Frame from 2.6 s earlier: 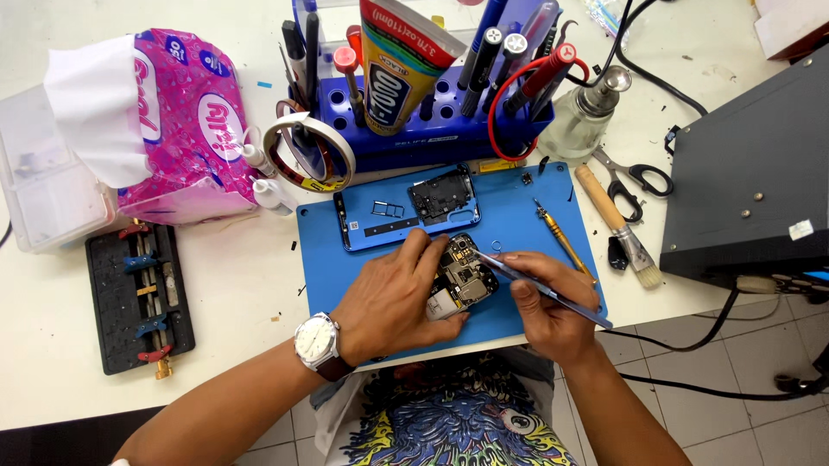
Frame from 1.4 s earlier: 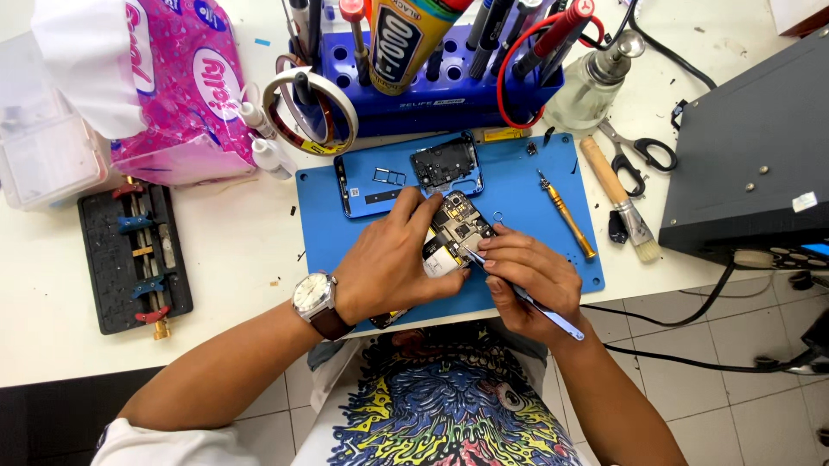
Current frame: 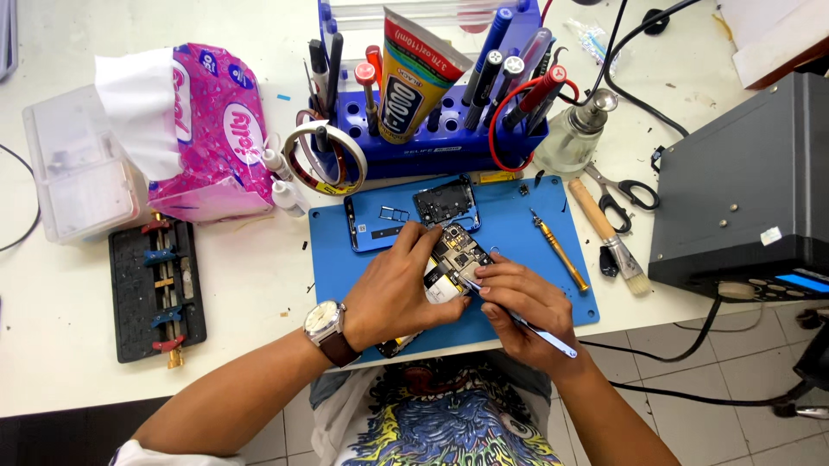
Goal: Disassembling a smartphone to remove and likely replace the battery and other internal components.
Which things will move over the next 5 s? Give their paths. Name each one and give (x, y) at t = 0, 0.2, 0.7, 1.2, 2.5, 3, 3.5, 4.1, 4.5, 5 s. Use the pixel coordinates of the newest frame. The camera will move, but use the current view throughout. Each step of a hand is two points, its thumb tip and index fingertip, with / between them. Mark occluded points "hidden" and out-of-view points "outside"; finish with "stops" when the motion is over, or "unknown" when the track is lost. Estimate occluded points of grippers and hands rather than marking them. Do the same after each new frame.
opened smartphone with exposed battery: (443, 278) (442, 273) (437, 274) (444, 274) (444, 278) (445, 277) (445, 278) (444, 273) (432, 265) (438, 262)
blue metal tweezers: (523, 322) (517, 324) (502, 327) (515, 326) (508, 325) (519, 310) (514, 311) (527, 313) (538, 293) (511, 307)
small black speaker cover: hidden hidden hidden hidden hidden hidden hidden hidden (407, 336) (428, 331)
left hand: (464, 300)/(440, 231) (464, 296)/(440, 223) (458, 294)/(438, 224) (464, 297)/(440, 227) (475, 301)/(440, 231) (467, 301)/(441, 228) (468, 304)/(443, 230) (468, 296)/(441, 217) (474, 280)/(417, 181) (455, 259)/(411, 177)
right hand: (482, 304)/(476, 295) (482, 313)/(474, 296) (469, 321)/(464, 302) (478, 311)/(475, 296) (467, 304)/(465, 292) (478, 297)/(474, 284) (474, 297)/(470, 284) (496, 307)/(494, 286) (522, 290)/(514, 262) (476, 289)/(472, 267)

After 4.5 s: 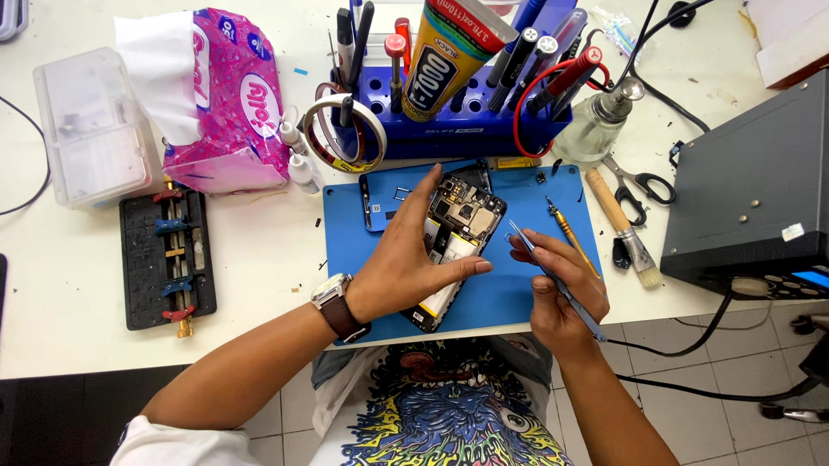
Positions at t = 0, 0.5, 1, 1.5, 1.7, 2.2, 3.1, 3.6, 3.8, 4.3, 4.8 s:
opened smartphone with exposed battery: (449, 249) (456, 246) (453, 242) (466, 248) (475, 284) (465, 279) (442, 264) (439, 266) (439, 266) (446, 263) (446, 256)
blue metal tweezers: (557, 281) (525, 295) (518, 283) (568, 258) (563, 258) (540, 240) (564, 250) (556, 268) (543, 294) (516, 234) (516, 234)
gold precision screwdriver: (570, 234) (570, 234) (570, 234) (570, 234) (570, 234) (570, 234) (570, 234) (570, 234) (570, 234) (566, 234) (550, 282)
small black speaker cover: (421, 318) (442, 314) (460, 310) (514, 304) (522, 308) (511, 297) (488, 260) (485, 266) (482, 264) (491, 262) (492, 253)
left hand: (492, 265)/(437, 164) (473, 243)/(432, 158) (469, 237)/(423, 165) (455, 280)/(416, 189) (487, 334)/(487, 244) (485, 324)/(489, 248) (466, 299)/(456, 238) (461, 307)/(452, 243) (460, 302)/(449, 242) (464, 294)/(463, 241) (464, 284)/(460, 234)
right hand: (539, 278)/(532, 250) (491, 276)/(488, 253) (482, 281)/(490, 249) (510, 249)/(509, 240) (497, 262)/(492, 249) (482, 251)/(477, 237) (518, 245)/(509, 230) (522, 264)/(513, 247) (535, 270)/(503, 243) (558, 255)/(572, 241) (531, 334)/(530, 274)

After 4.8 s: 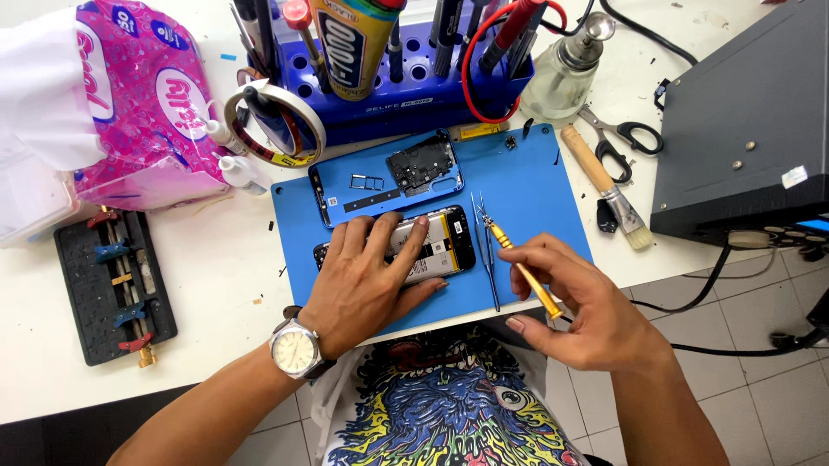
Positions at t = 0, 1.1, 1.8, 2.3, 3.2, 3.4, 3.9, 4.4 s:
gold precision screwdriver: (521, 267) (476, 256) (469, 258) (491, 259) (468, 271) (465, 269) (469, 261) (463, 255)
right hand: (510, 321)/(502, 257) (473, 264)/(483, 243) (477, 270)/(455, 258) (478, 273)/(467, 252) (469, 279)/(463, 256) (477, 271)/(469, 251) (480, 265)/(472, 240) (474, 264)/(459, 240)

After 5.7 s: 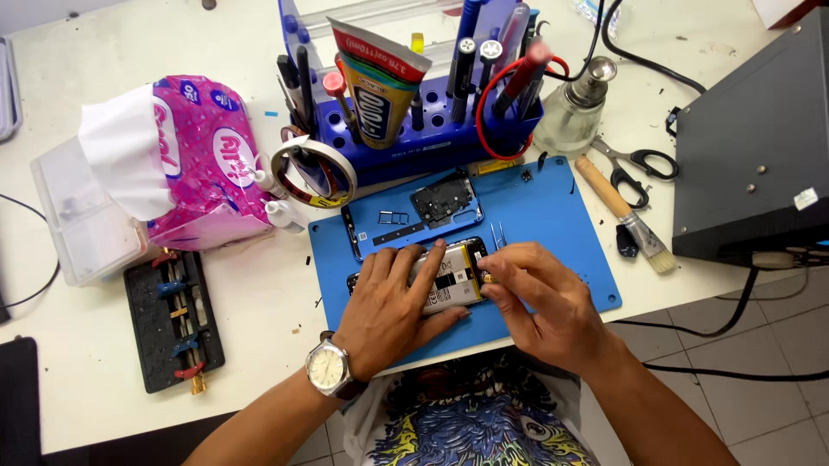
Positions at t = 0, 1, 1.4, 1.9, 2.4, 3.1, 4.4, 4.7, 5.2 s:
blue metal tweezers: (499, 236) (499, 236) (499, 236) (499, 236) (499, 236) (499, 236) (499, 236) (499, 236) (515, 287)
gold precision screwdriver: (487, 276) (580, 238) (563, 248) (554, 236) (549, 218) (562, 225) (529, 227) (548, 263) (548, 263)
right hand: (490, 285)/(482, 258) (584, 239)/(588, 226) (562, 266)/(566, 270) (546, 238)/(557, 230) (536, 210)/(540, 207) (546, 205)/(557, 214) (514, 222)/(528, 210) (534, 278)/(497, 273) (532, 265)/(512, 272)

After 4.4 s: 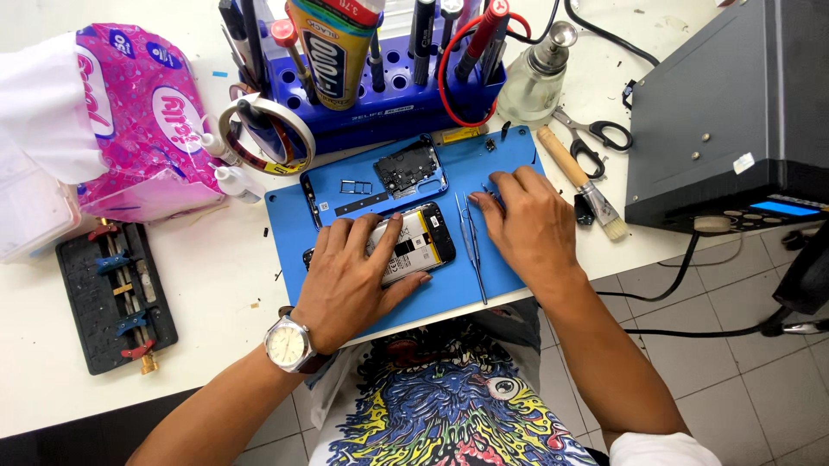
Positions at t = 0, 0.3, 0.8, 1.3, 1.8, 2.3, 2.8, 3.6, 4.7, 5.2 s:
opened smartphone with exposed battery: (396, 246) (399, 246) (399, 248) (398, 246) (408, 251) (420, 253) (412, 252) (419, 255) stops
blue metal tweezers: (471, 249) (471, 249) (480, 254) (495, 264) (487, 272) (479, 295) (481, 287) (465, 284) (470, 298) (486, 284)
gold precision screwdriver: (494, 195) (508, 237) stops
left hand: (421, 273)/(400, 218) (420, 272)/(397, 218) (422, 272)/(398, 217) (423, 271)/(398, 209) (432, 274)/(400, 215) (442, 281)/(403, 225) (440, 279)/(428, 233) (443, 292)/(429, 235) stops
right hand: (479, 192)/(493, 179) (498, 246)/(462, 242) (496, 232)/(477, 239) (459, 251)/(469, 251) (459, 250)/(450, 246) (452, 268)/(446, 261) (453, 262)/(448, 255) (450, 276)/(437, 263) (448, 271)/(440, 265) (455, 270)/(451, 237)

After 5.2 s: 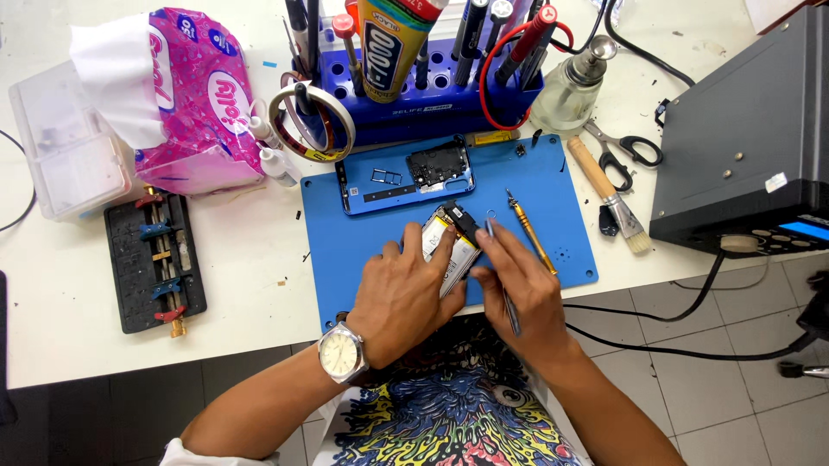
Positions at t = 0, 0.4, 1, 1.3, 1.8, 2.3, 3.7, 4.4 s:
opened smartphone with exposed battery: (442, 249) (436, 244) (452, 232) (457, 229) (456, 212) (450, 227) (443, 233) (449, 221)
blue metal tweezers: (504, 282) (505, 243) (547, 222) (554, 225) (540, 229) (530, 232) (525, 235) (520, 237)
small black speaker cover: (464, 221) (472, 219) (516, 192) (514, 187) hidden hidden hidden hidden
left hand: (459, 287)/(449, 231) (445, 280)/(445, 230) (453, 267)/(458, 216) (458, 267)/(464, 203) (473, 251)/(453, 159) (453, 189)/(459, 178) (453, 189)/(467, 142) (463, 267)/(451, 171)
right hand: (474, 266)/(473, 233) (463, 237)/(476, 212) (524, 196)/(534, 196) (528, 194)/(530, 183) (493, 196)/(494, 178) (491, 190)/(490, 170) (469, 208)/(484, 172) (470, 207)/(482, 172)

